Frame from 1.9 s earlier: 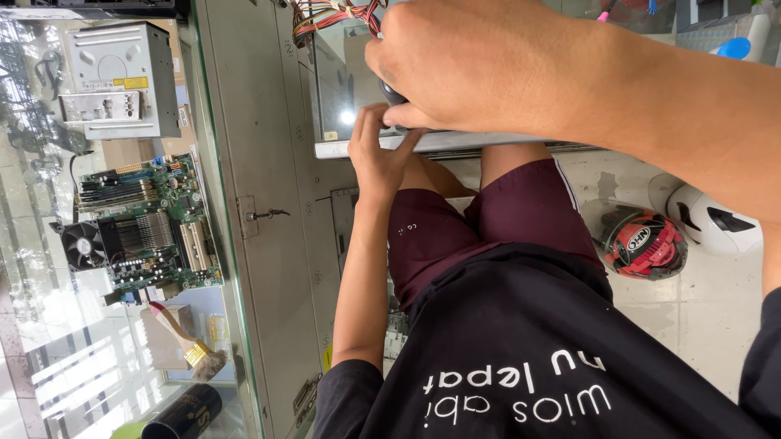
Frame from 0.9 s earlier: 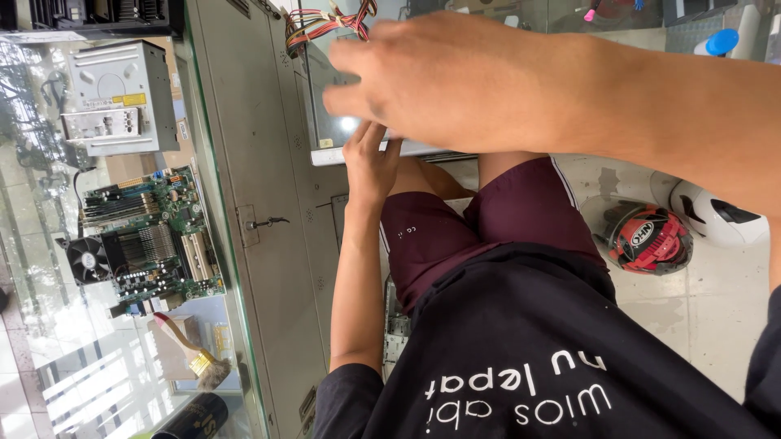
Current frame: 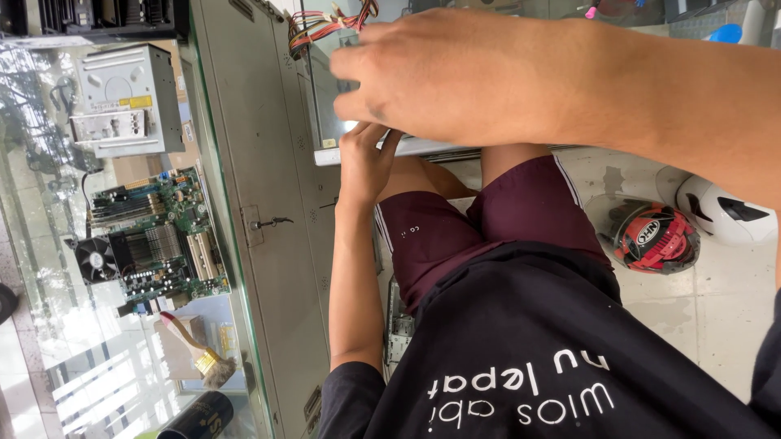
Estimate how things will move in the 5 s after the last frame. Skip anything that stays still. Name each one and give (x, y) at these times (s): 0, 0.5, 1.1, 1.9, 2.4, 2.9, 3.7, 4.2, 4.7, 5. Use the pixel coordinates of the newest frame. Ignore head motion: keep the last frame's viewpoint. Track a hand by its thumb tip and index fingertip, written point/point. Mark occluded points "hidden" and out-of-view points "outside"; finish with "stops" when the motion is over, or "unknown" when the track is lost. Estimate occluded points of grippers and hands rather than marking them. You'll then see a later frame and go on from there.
gray computer power supply with cables: hidden hidden hidden hidden (434, 69) (442, 65) (272, 96) (345, 106) (446, 74) (448, 89)
black-handled screwdriver: hidden hidden hidden hidden (613, 12) (585, 38) (575, 47) stops
left hand: (396, 128)/(390, 142) (407, 128)/(399, 126) (402, 125)/(388, 136) (401, 124)/(400, 120) (410, 146)/(372, 111) (456, 138)/(465, 14) (305, 147)/(293, 110) (359, 157)/(329, 124) (428, 139)/(386, 90) (435, 150)/(394, 107)
right hand: (403, 88)/(388, 104) (422, 70)/(417, 91) (407, 85)/(395, 104) (402, 76)/(416, 77) (641, 27)/(651, 26) (601, 68)/(621, 63) (456, 85)/(397, 104) (393, 97)/(377, 67) (485, 98)/(491, 33) (488, 105)/(487, 43)

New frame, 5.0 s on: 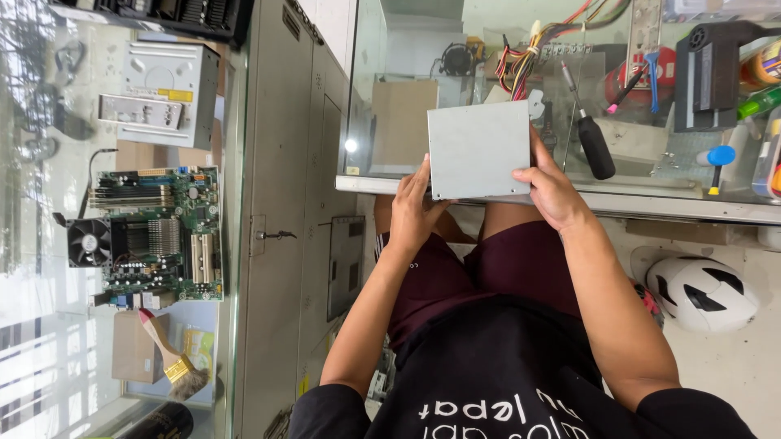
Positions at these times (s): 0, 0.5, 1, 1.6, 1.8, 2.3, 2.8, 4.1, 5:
left hand: (455, 201)/(426, 155) (453, 212)/(435, 104) (455, 201)/(444, 108) (458, 198)/(445, 129) (455, 202)/(453, 124) (457, 230)/(409, 182) (504, 202)/(501, 179) (501, 190)/(504, 174) (502, 192)/(505, 175)
right hand: (514, 173)/(523, 119) (507, 196)/(518, 112) (505, 197)/(498, 96) (548, 174)/(563, 117) (644, 146)/(645, 139) (624, 138)/(628, 133) (526, 188)/(527, 183) (522, 191)/(517, 186) (522, 191)/(519, 189)

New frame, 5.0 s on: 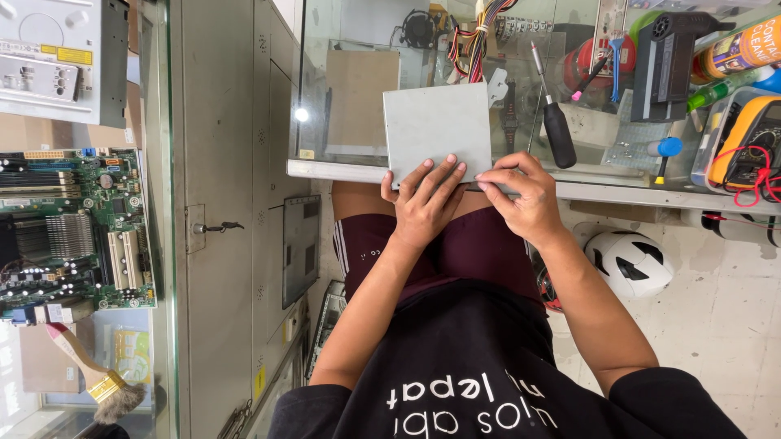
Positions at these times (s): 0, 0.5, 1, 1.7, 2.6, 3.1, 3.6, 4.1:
black-handled screwdriver: (556, 126) (556, 126) (556, 126) (556, 126) (556, 126) (624, 135) (580, 199) (566, 207)
left hand: (463, 182)/(467, 165) (471, 178)/(462, 168) (473, 172)/(472, 170) (465, 174)/(471, 179) stops
right hand: (483, 181)/(480, 178) (485, 94)/(484, 61) (476, 90)/(457, 83) (480, 95)/(463, 83) (527, 99)/(529, 78) (625, 152)/(646, 137) (582, 203)/(599, 186) (562, 215)/(579, 190)

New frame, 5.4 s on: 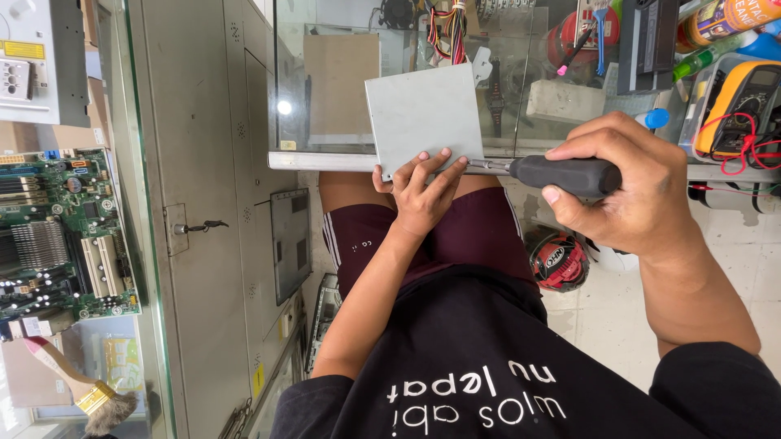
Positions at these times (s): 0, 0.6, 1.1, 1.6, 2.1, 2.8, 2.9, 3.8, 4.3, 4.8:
black-handled screwdriver: (550, 173) (528, 169) (522, 164) (514, 168) (533, 172) (510, 173) (507, 177) (513, 181) (493, 172) (495, 173)
right hand: (544, 184)/(557, 155) (555, 169)/(573, 141) (551, 171)/(565, 145) (532, 185)/(548, 146) (539, 188)/(565, 152) (542, 164)/(569, 133) (545, 170)/(573, 138) (550, 192)/(573, 146) (542, 168)/(532, 134) (539, 165)/(536, 129)

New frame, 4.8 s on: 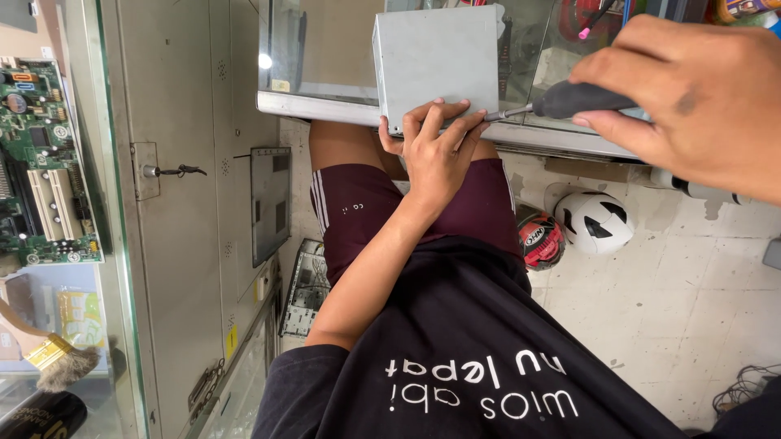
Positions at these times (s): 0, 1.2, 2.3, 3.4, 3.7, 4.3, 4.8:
black-handled screwdriver: (569, 100) (561, 115) (570, 102) (559, 111) (562, 101) (555, 117) (556, 113)
left hand: (482, 117)/(480, 114) (500, 134)/(508, 109) (490, 126)/(498, 126) (502, 132)/(491, 122) (501, 127)/(508, 114) (411, 150)/(422, 21) (419, 143)/(410, 59)
right hand: (576, 119)/(580, 76) (600, 107)/(649, 105) (595, 147)/(605, 122) (543, 142)/(622, 97) (607, 101)/(615, 114) (545, 139)/(588, 96) (561, 133)/(564, 85)

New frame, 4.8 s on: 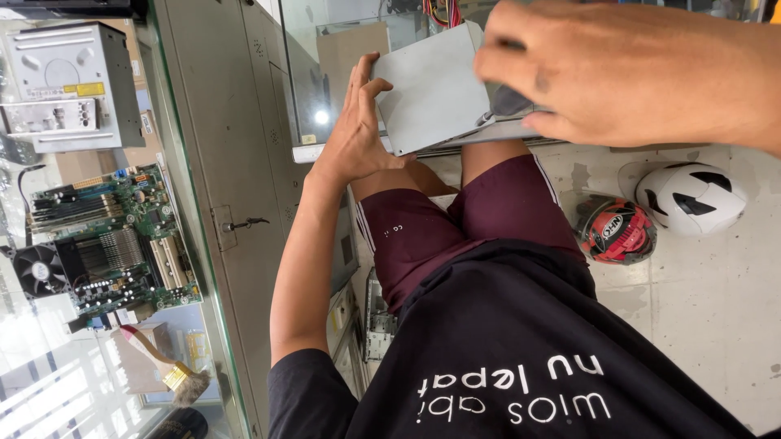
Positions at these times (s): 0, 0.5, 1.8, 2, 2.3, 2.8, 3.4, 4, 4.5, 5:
black-handled screwdriver: (510, 100) (551, 52) (708, 157) (653, 152) (609, 161) (598, 179) (574, 151) (475, 127) (456, 131) (415, 146)
small silver screw: hidden hidden (584, 138) (499, 170) (447, 191) (429, 208) (431, 175) (385, 162) stops
left hand: (420, 156)/(390, 88) (417, 151)/(391, 84) (562, 127)/(550, 125) (498, 180)/(483, 177) (448, 198)/(437, 194) (431, 214)/(420, 205) (406, 199)/(387, 174) (395, 164)/(388, 158) stops
right hand: (520, 116)/(509, 74) (555, 43)/(589, 28) (747, 154)/(731, 141) (687, 147)/(678, 130) (637, 159)/(632, 136) (614, 188)/(623, 153) (590, 148)/(598, 122) (483, 125)/(484, 103) (463, 133)/(463, 110) (423, 161)/(421, 132)

